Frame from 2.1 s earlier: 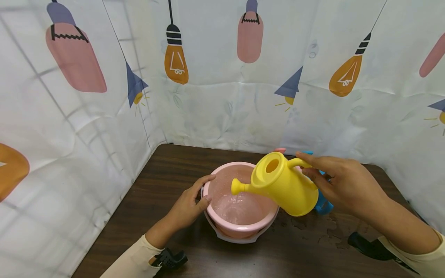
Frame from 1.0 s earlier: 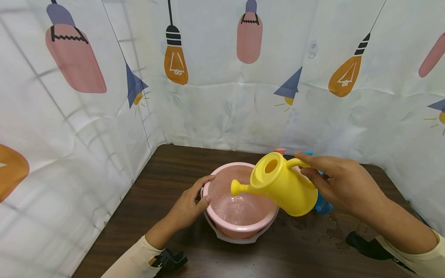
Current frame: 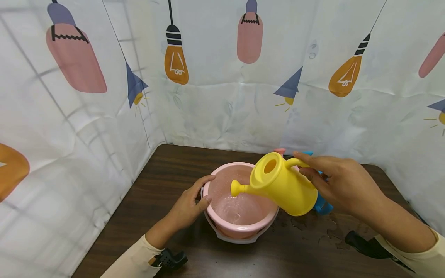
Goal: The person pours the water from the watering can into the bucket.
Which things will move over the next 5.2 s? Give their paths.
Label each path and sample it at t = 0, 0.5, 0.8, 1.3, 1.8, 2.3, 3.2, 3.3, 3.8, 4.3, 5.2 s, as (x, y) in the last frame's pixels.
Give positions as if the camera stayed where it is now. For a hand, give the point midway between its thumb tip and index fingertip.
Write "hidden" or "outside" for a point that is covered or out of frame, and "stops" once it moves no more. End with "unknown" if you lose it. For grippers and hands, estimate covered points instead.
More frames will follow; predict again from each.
right hand: (295, 166) (294, 166) (294, 166) (293, 166) (292, 166) (292, 166) (291, 165) (291, 165) (289, 165) (289, 164) (279, 163)

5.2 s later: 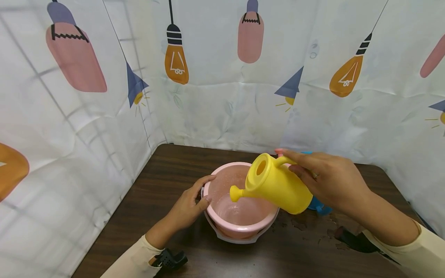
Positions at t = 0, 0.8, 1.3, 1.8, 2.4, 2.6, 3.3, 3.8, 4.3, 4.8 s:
yellow watering can: (277, 185) (275, 185) (273, 186) (269, 188) (267, 188) (266, 188) (263, 189) (262, 190) (262, 189) (270, 187)
right hand: (279, 163) (275, 163) (271, 165) (263, 167) (257, 167) (255, 167) (250, 167) (246, 167) (248, 167) (263, 164)

